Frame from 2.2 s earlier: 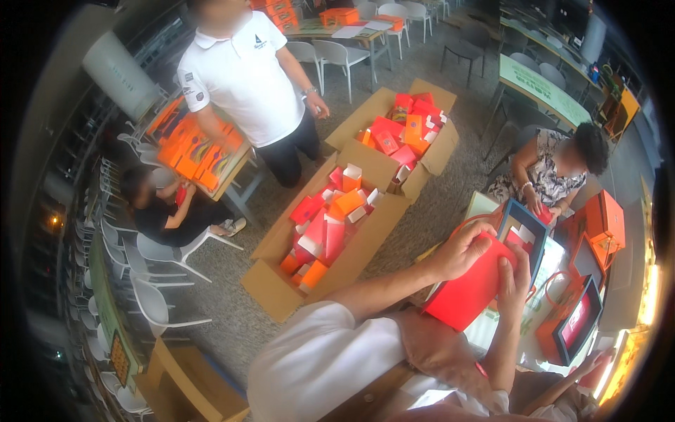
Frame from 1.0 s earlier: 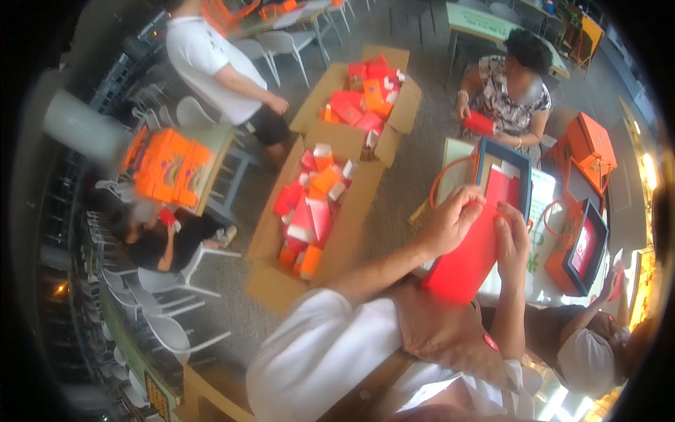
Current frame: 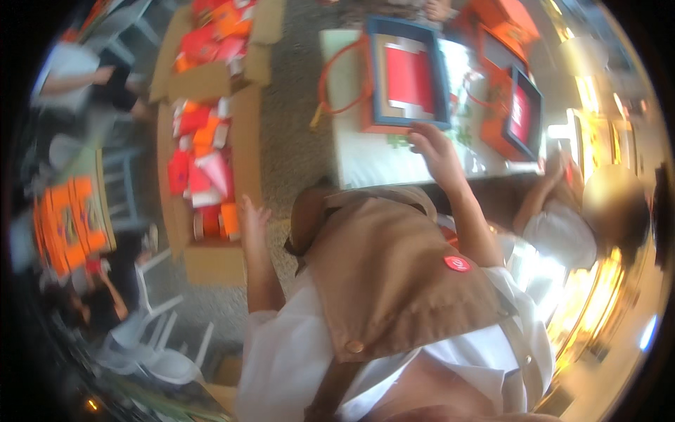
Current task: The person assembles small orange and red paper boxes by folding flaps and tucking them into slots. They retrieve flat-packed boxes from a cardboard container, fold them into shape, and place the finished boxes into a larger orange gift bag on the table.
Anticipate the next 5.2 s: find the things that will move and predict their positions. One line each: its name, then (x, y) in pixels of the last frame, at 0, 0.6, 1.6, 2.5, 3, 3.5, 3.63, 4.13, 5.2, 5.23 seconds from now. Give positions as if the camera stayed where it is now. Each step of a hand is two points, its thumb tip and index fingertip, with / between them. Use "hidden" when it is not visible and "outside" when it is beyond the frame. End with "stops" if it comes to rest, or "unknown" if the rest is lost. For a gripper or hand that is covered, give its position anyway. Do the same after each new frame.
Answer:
orange gift box with blue rim and handles: (403, 76) (426, 76) (430, 75) (458, 71) (439, 71) (455, 68) (461, 69) (469, 75) (512, 81) (513, 82)
red paper box with printed picture: (521, 112) (521, 112) (521, 112) (521, 112) (521, 112) (520, 117) (522, 117) (522, 114) (546, 114) (546, 114)
left hand: (244, 195)/(245, 198) (350, 127)/(347, 122) (363, 119)/(353, 111) (351, 107)/(345, 105) (346, 110)/(339, 111) (350, 107)/(344, 110) (351, 105)/(345, 107) stops
right hand: (416, 134)/(415, 125) (427, 123)/(429, 118) (427, 124)/(428, 132) (448, 127)/(443, 131) (510, 131)/(518, 142) (507, 135)/(518, 141) (509, 135)/(517, 140) (514, 131)/(517, 133) (534, 131)/(528, 134) (535, 132)/(529, 134)

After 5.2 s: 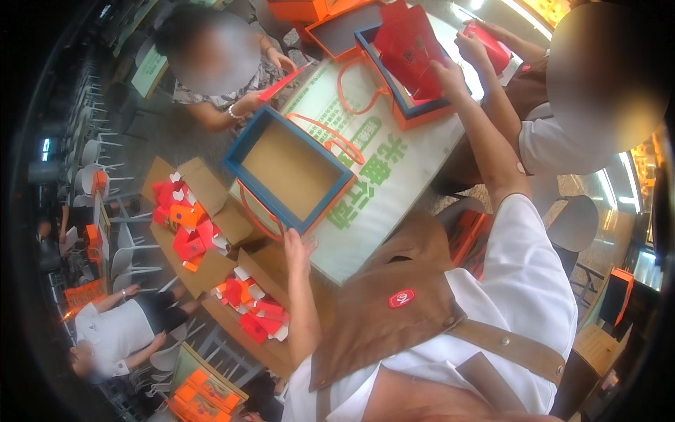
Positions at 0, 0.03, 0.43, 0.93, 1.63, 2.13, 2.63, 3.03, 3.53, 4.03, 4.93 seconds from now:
orange gift box with blue rim and handles: (289, 169) (289, 171) (239, 312) stops
red paper box with printed picture: (409, 47) (410, 48) (413, 15) (264, 268) (262, 329) (275, 361) (262, 371) (250, 353) (251, 344) (272, 320) (254, 361)
left hand: (291, 229)/(292, 226) (291, 230)/(292, 228) (292, 251)/(292, 245) (275, 256)/(275, 244) (267, 307)/(264, 280) (292, 350)/(278, 284) (321, 356)/(289, 319) (284, 323)/(274, 302) (256, 306)/(246, 289) (307, 280)/(298, 265) (280, 321)/(259, 284)
right hand: (433, 60)/(434, 67) (435, 59)/(435, 66) (447, 46)/(439, 48) (349, 224)/(334, 217) (330, 278)/(302, 259) (328, 322)/(300, 269) (311, 335)/(294, 260) (304, 298)/(299, 264) (308, 290)/(301, 275) (297, 232)/(293, 223) (300, 295)/(273, 247)

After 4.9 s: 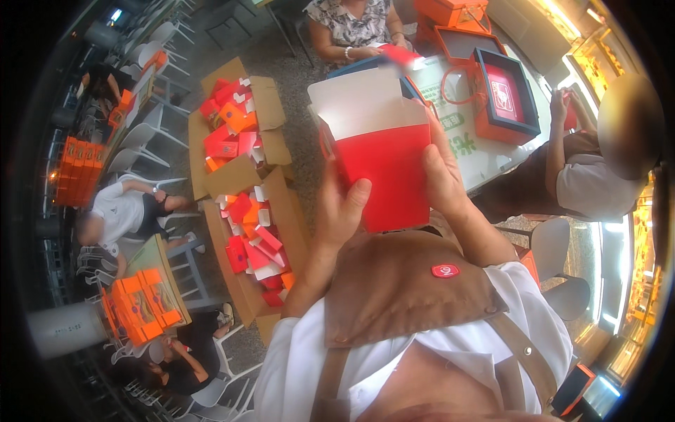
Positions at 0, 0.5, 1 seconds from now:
red paper box with printed picture: (380, 158) (369, 167) (391, 174)
left hand: (368, 180)/(354, 146) (358, 162)/(318, 131) (382, 156)/(366, 146)
right hand: (425, 146)/(412, 106) (413, 141)/(406, 110) (426, 122)/(409, 112)

